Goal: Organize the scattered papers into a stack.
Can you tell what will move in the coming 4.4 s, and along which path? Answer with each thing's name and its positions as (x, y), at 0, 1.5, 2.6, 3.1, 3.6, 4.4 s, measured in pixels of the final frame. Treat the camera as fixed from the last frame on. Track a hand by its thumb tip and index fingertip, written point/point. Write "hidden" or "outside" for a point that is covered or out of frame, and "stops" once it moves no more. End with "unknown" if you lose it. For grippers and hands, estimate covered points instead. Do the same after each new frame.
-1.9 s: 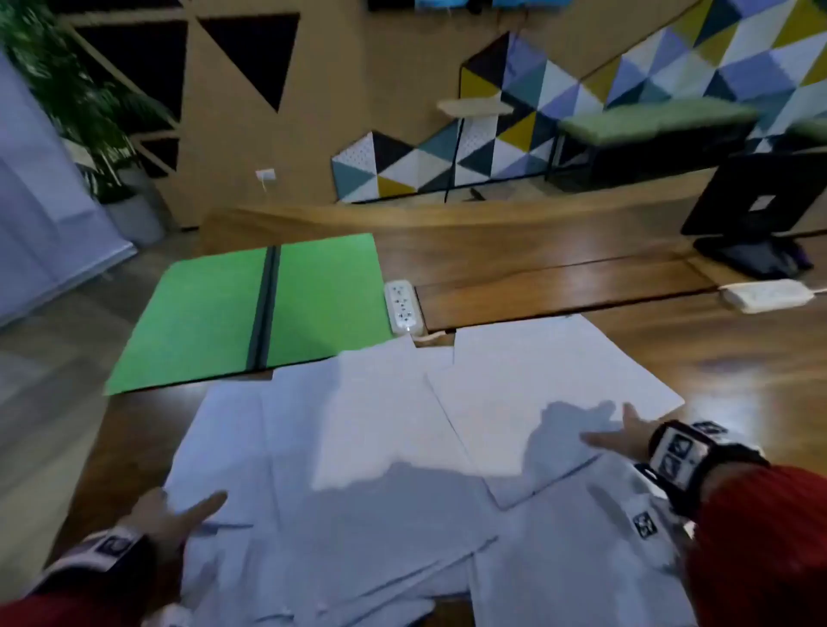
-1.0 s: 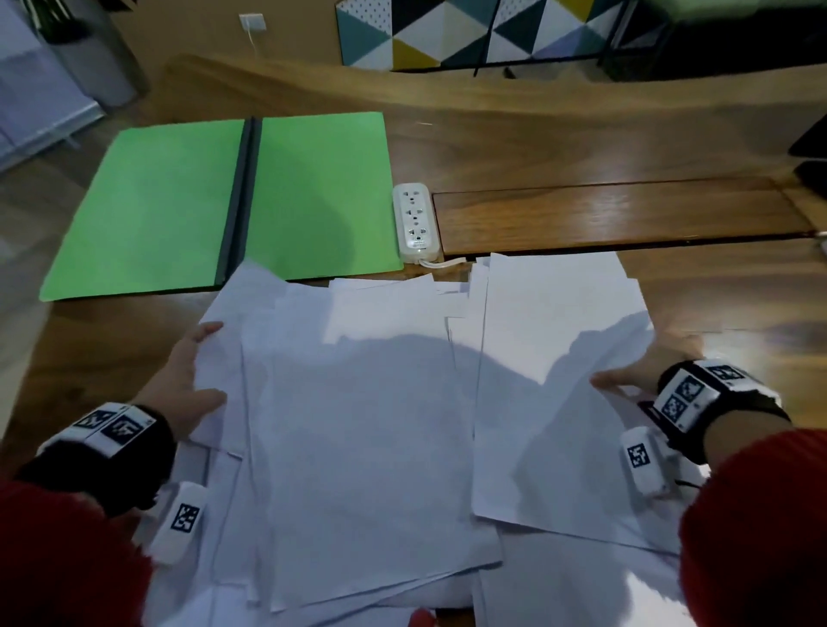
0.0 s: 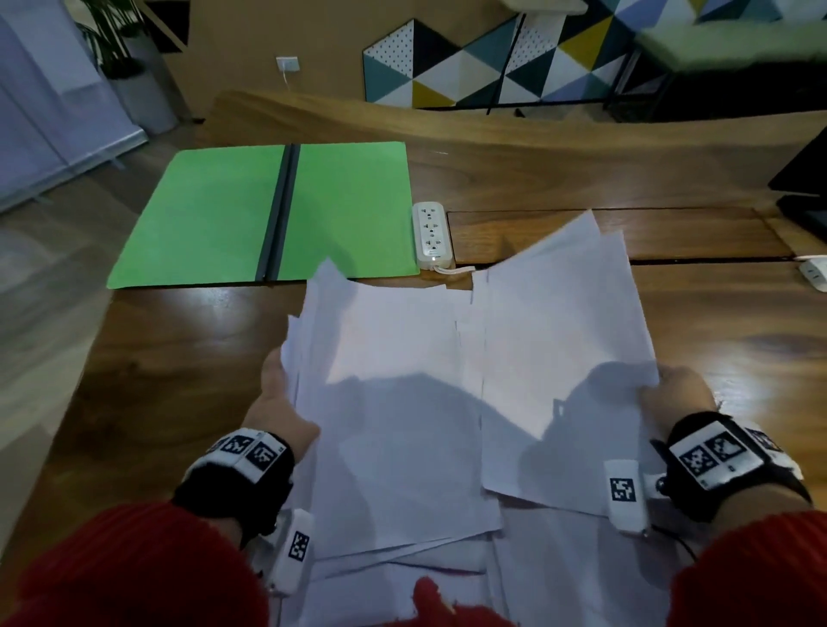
stack of white papers: (465, 414) (397, 423) (443, 381) (461, 131) (426, 213) (424, 227)
left hand: (314, 428)/(276, 351) (342, 410)/(316, 419) (375, 404)/(360, 379) (387, 283)/(333, 284) (364, 381)/(339, 329) (366, 345)/(322, 312)
right hand: (651, 393)/(640, 379) (451, 398)/(482, 364) (490, 406)/(521, 357) (572, 284)/(593, 229) (607, 342)/(609, 301) (826, 166)/outside

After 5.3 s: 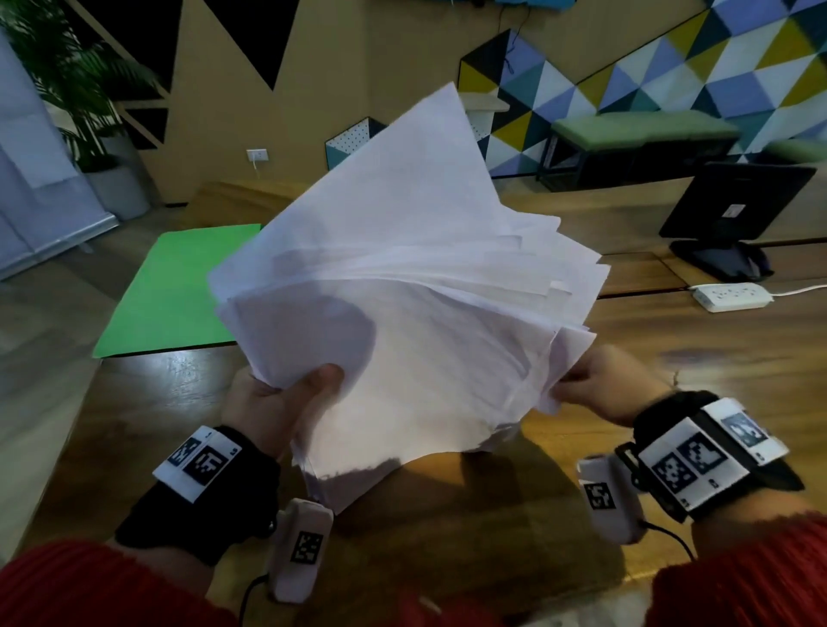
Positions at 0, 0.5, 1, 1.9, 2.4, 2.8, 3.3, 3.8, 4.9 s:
stack of white papers: (413, 310) (414, 327) (395, 310) (401, 348) (410, 351) (410, 351) (442, 366) (444, 368) (486, 293)
left hand: (341, 378)/(338, 359) (342, 392)/(333, 372) (364, 364)/(327, 342) (349, 381)/(320, 358) (323, 333)/(321, 337) (333, 362)/(330, 359) (367, 365)/(358, 344) (322, 287)/(342, 296) (340, 385)/(321, 389)
right hand: (546, 396)/(546, 390) (511, 371)/(520, 293) (458, 336)/(467, 292) (493, 254)/(501, 253) (531, 309)/(502, 281) (521, 383)/(497, 289) (519, 355)/(532, 280) (511, 325)/(560, 270) (573, 218)/(583, 220)

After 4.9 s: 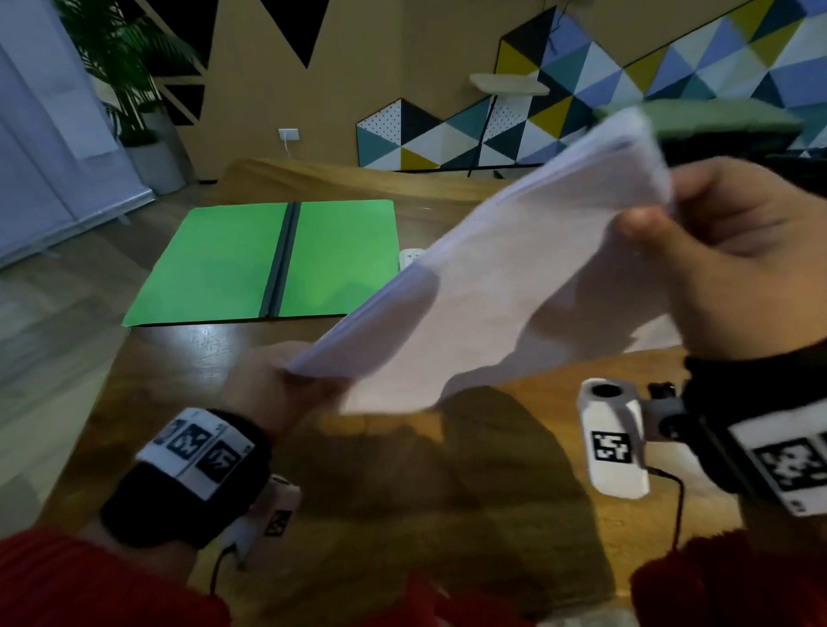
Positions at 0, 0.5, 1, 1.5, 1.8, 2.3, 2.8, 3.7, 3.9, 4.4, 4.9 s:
stack of white papers: (510, 284) (449, 305) (433, 396) (432, 390) (429, 388) (432, 396) (413, 308) (428, 304) (430, 313) (436, 302) (441, 317)
left hand: (353, 371)/(333, 373) (310, 335)/(303, 354) (315, 383)/(304, 373) (299, 330)/(310, 351) (290, 326)/(298, 355) (376, 358)/(368, 351) (307, 274)/(293, 261) (365, 290)/(327, 271) (352, 286)/(327, 276) (390, 292)/(334, 244) (389, 331)/(373, 320)
right hand: (615, 206)/(627, 208) (599, 328)/(602, 304) (573, 369)/(576, 351) (577, 321)/(592, 347) (572, 318)/(587, 335) (456, 358)/(466, 313) (502, 304)/(500, 293) (514, 307)/(527, 273) (508, 304)/(512, 288) (510, 296)/(511, 258) (492, 358)/(490, 340)

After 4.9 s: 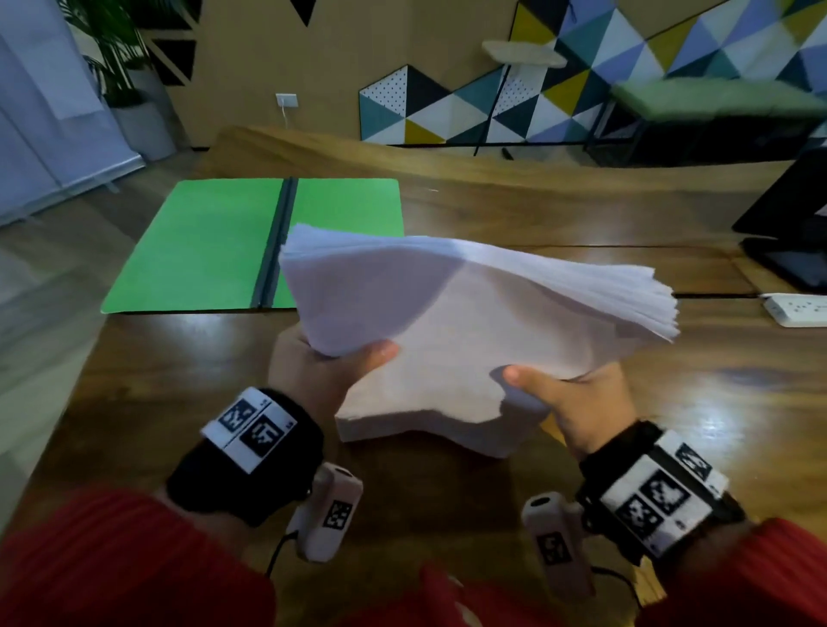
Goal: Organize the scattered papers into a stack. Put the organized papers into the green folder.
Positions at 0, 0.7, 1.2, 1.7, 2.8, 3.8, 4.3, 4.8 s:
stack of white papers: (459, 336) (447, 312) (487, 296) (433, 298) (410, 322) (475, 304) (447, 363) (420, 404)
green folder: (271, 242) (271, 242) (271, 242) (271, 242) (271, 242) (261, 255) (245, 359) (245, 451)
left hand: (396, 345)/(379, 336) (363, 285)/(368, 267) (368, 342)/(356, 341) (305, 307)/(298, 296) (324, 285)/(314, 277) (295, 362)/(319, 325) (298, 485)/(326, 444) (328, 619)/(340, 586)
right hand: (523, 395)/(514, 363) (524, 339)/(547, 280) (561, 229)/(570, 229) (546, 306)/(561, 281) (505, 300)/(500, 299) (546, 318)/(544, 321) (521, 386)/(523, 384) (488, 433)/(495, 441)

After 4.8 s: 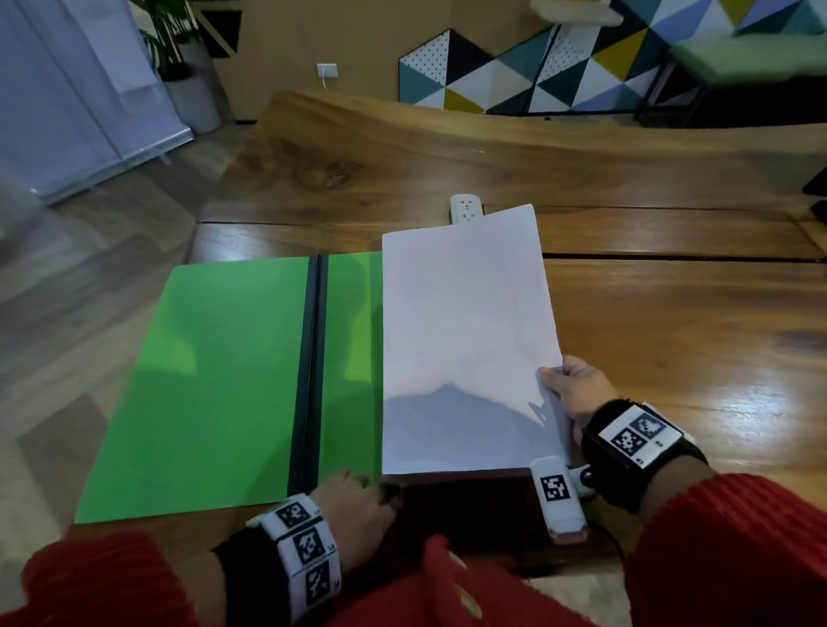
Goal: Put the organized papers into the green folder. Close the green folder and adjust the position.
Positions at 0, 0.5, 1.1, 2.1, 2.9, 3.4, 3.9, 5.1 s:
stack of white papers: (468, 346) (426, 350) (461, 395) (464, 403) (460, 402) (462, 399) (463, 397) (531, 463)
green folder: (311, 375) (319, 375) (372, 411) (372, 411) (372, 411) (372, 411) (376, 414) (447, 415)
left hand: (386, 519)/(393, 498) (316, 384)/(316, 375) (372, 417)/(373, 403) (385, 404)/(376, 417) (337, 409)/(330, 384) (305, 432)/(267, 383) (285, 408)/(204, 374) (451, 312)/(456, 313)
right hand: (533, 376)/(540, 382) (495, 375)/(497, 378) (532, 408)/(527, 410) (549, 415)/(553, 423) (492, 464)/(478, 385) (469, 496)/(442, 441) (421, 533)/(385, 450) (460, 336)/(454, 331)

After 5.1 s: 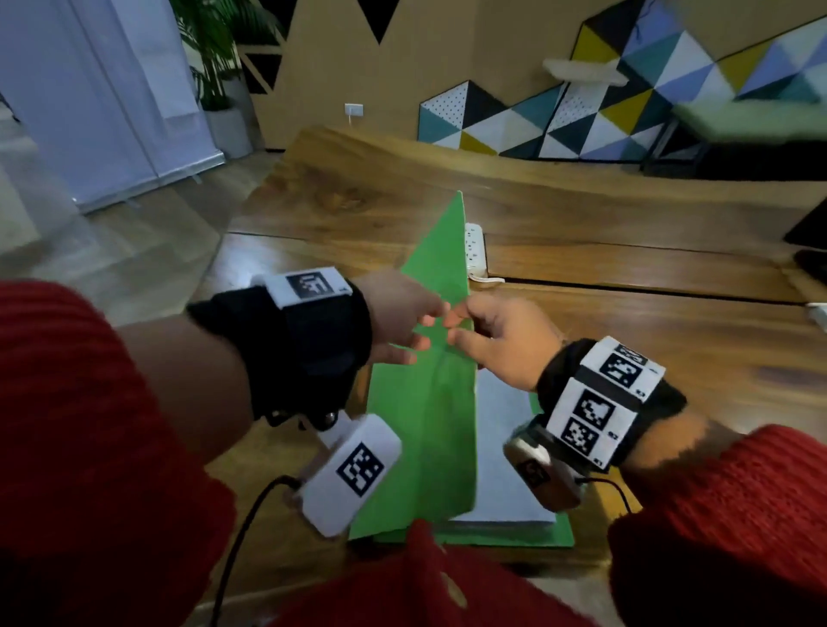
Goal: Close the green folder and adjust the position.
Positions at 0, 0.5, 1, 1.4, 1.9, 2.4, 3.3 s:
green folder: (433, 407) (459, 415) (460, 413) (523, 328) (591, 299) (583, 306) (571, 308)
left hand: (439, 308)/(444, 311) (395, 412)/(367, 415) (409, 407)/(373, 391) (462, 327)/(455, 306) (536, 307)/(526, 314) (534, 307)/(526, 308) (523, 317)/(504, 317)
right hand: (447, 331)/(442, 327) (523, 425)/(542, 399) (526, 430)/(545, 410) (592, 397)/(588, 395) (674, 321)/(676, 312) (661, 327)/(659, 326) (654, 331)/(645, 330)

